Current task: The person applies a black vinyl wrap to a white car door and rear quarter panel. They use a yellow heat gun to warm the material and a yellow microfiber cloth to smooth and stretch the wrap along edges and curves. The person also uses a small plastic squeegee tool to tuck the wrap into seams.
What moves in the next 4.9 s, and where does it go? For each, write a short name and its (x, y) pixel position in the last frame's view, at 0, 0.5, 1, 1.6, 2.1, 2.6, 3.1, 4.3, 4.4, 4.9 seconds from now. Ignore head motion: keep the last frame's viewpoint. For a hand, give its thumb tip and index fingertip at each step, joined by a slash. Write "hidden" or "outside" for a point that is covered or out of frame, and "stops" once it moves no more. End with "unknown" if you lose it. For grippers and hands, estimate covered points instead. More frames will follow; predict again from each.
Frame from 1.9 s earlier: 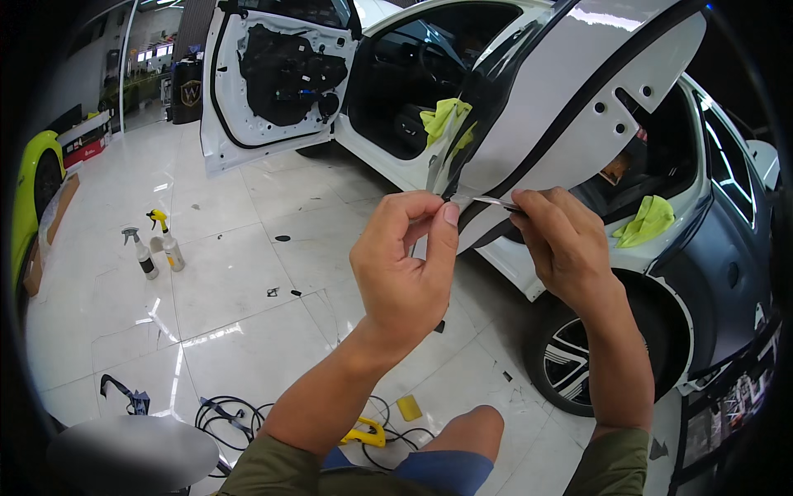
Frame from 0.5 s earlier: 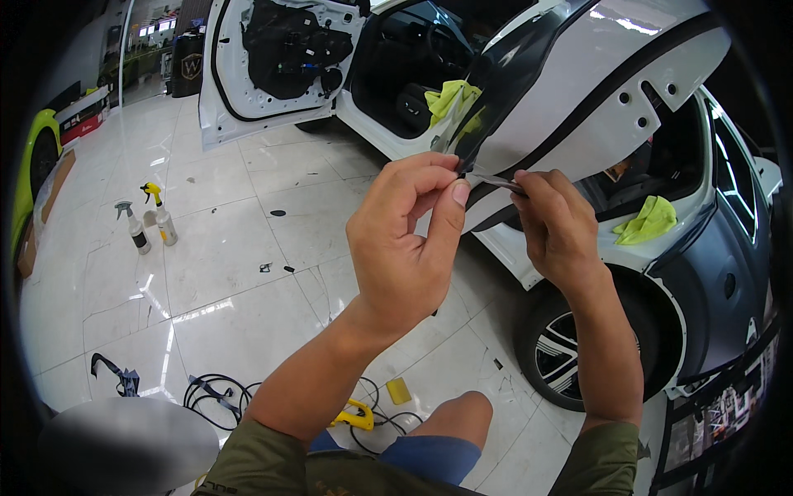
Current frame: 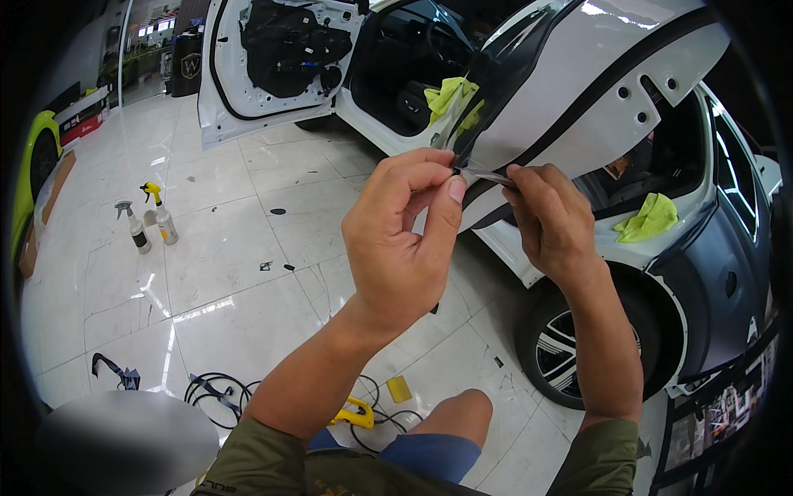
silver and black utility knife: (502, 180) (500, 181) (497, 176) (508, 168) (496, 138) (475, 173) (489, 206) (356, 375) (357, 375) (374, 324)
right hand: (508, 193)/(510, 172) (507, 196)/(509, 173) (509, 192)/(509, 172) (489, 180)/(478, 164) (460, 159)/(461, 156) (451, 169)/(458, 159) (457, 212)/(452, 213) (354, 383)/(353, 379) (354, 381)/(352, 377) (370, 340)/(362, 327)

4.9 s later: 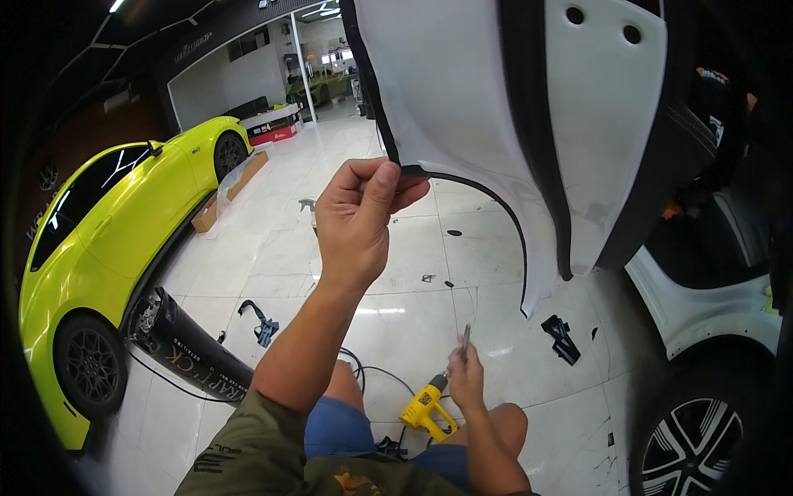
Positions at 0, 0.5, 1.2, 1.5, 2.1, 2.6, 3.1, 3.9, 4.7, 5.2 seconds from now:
silver and black utility knife: (466, 342) (437, 249) (434, 231) (440, 229) (429, 224) (431, 224) (478, 289) (465, 423) (440, 379) hidden
left hand: (385, 167)/(395, 166) (390, 188)/(389, 176) (401, 180)/(404, 177) (403, 179)/(405, 179) (397, 185)/(396, 178) (396, 187)/(395, 180) (379, 210)/(378, 216) (439, 152)/(430, 149) (425, 378)/(427, 366) outside
right hand: (454, 354)/(455, 342) (423, 271)/(439, 229) (435, 255)/(439, 213) (441, 257)/(442, 211) (429, 248)/(435, 200) (430, 244)/(436, 201) (461, 309)/(463, 292) (458, 425)/(462, 421) (432, 384)/(430, 381) (418, 440)/(421, 430)

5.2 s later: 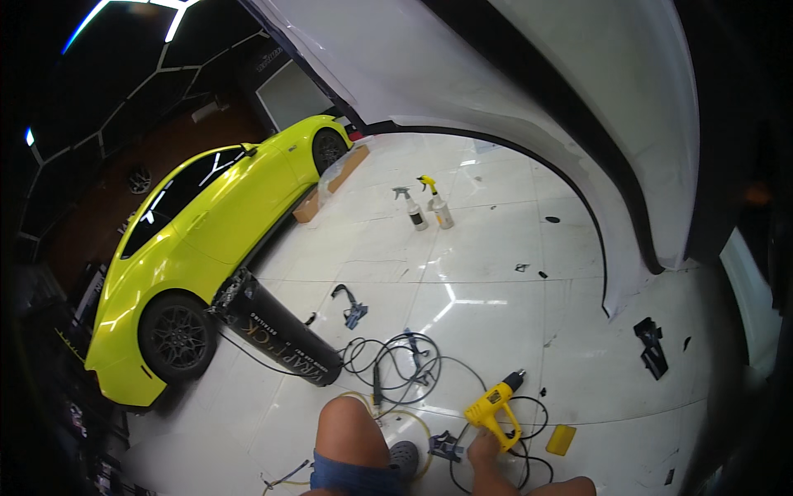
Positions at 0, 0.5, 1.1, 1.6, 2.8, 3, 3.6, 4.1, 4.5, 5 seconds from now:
yellow heat gun: (492, 404) (485, 392) (616, 390) (639, 353) (606, 326) (577, 324) (646, 393) (670, 396) (656, 391) outside
left hand: outside (314, 365)/(318, 357) (268, 184)/(316, 170) (262, 126)/(314, 107) (281, 149)/(344, 140) (307, 166)/(367, 164) (415, 154)/(423, 102) (302, 134)/(371, 90) (423, 295)/(452, 302) (474, 337)/(482, 342)
right hand: (477, 441)/(485, 431) (481, 419)/(493, 418) outside/(576, 443) outside/(586, 425) outside/(569, 418) outside/(546, 425) outside/(553, 482) outside/(568, 480) outside/(587, 470) outside

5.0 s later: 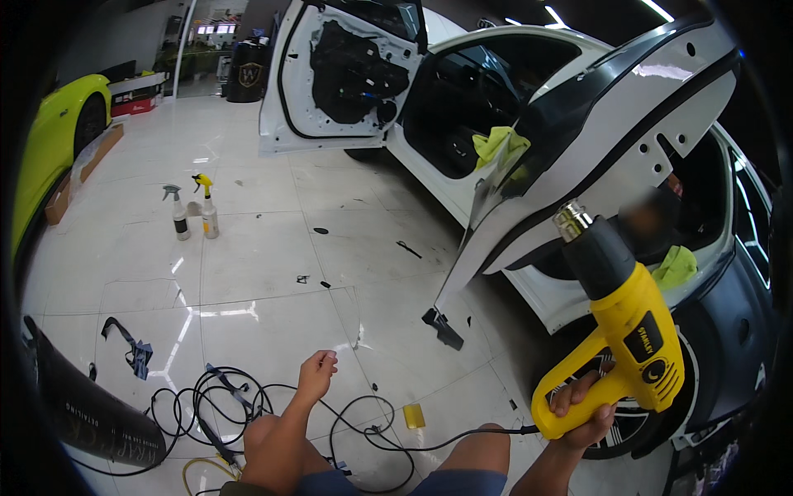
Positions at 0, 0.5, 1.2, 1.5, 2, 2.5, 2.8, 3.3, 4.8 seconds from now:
yellow heat gun: (632, 332) (604, 314) (580, 300) (570, 306) (549, 314) (552, 314) (548, 314) (553, 310) (544, 301)
left hand: (333, 354)/(336, 356) (318, 297)/(329, 290) (508, 164)/(473, 135) (497, 171)/(459, 165) (475, 170)/(452, 162) (461, 186)/(430, 174) (393, 319)/(374, 308) (328, 413)/(330, 411) (430, 221)/(489, 187)
right hand: (606, 407)/(605, 359) (597, 396)/(584, 349) (582, 372)/(561, 339) (571, 373)/(554, 345) (555, 373)/(538, 351) (551, 369)/(538, 349) (550, 366)/(536, 348) (552, 366)/(536, 344) (548, 356)/(531, 336)

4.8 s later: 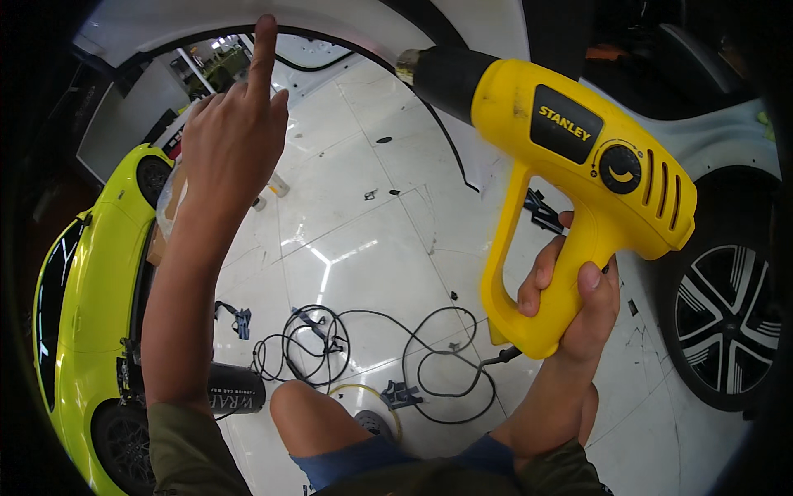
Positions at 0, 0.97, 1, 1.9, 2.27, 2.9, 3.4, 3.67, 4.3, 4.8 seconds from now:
yellow heat gun: (564, 134) (559, 211) (558, 211) (608, 221) (593, 274) (663, 454) hidden hidden hidden hidden
left hand: (278, 100)/(270, 18) (424, 149)/(432, 107) (431, 156)/(435, 120) (411, 411)/(419, 399) (318, 464)/(329, 453) outside unknown
right hand: (588, 267)/(565, 218) (558, 257)/(557, 257) (558, 257)/(557, 256) (625, 260)/(607, 260) (610, 302)/(589, 306) unknown

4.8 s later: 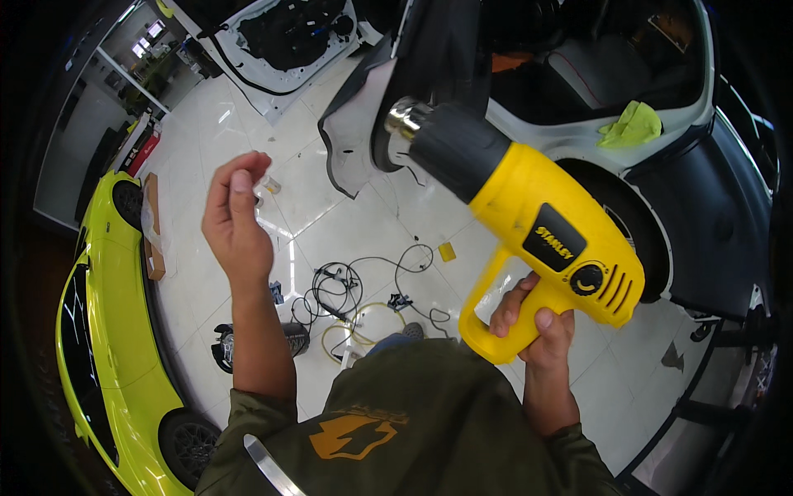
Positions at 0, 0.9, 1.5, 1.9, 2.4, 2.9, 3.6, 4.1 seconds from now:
yellow heat gun: (546, 226) (465, 265) (569, 299) (594, 302) (583, 369) (574, 336) (420, 134) (299, 82)
dark-wrapped rear car door: (409, 81) (420, 79) (434, 74) (542, 85) (564, 78) (557, 75) stops
left hand: (236, 177)/(254, 159) (339, 154)/(335, 135) (387, 173)/(379, 157) (573, 193)/(603, 156) (655, 166)/(674, 145) (529, 260)/(532, 249) (300, 241)/(298, 244) (264, 250)/(263, 255)
right hand: (542, 313)/(523, 281) (470, 301)/(466, 286) (565, 316)/(561, 313) (591, 320)/(586, 319) (577, 375)/(571, 375) (570, 347)/(565, 345) (424, 157)/(430, 149) (302, 96)/(308, 95)

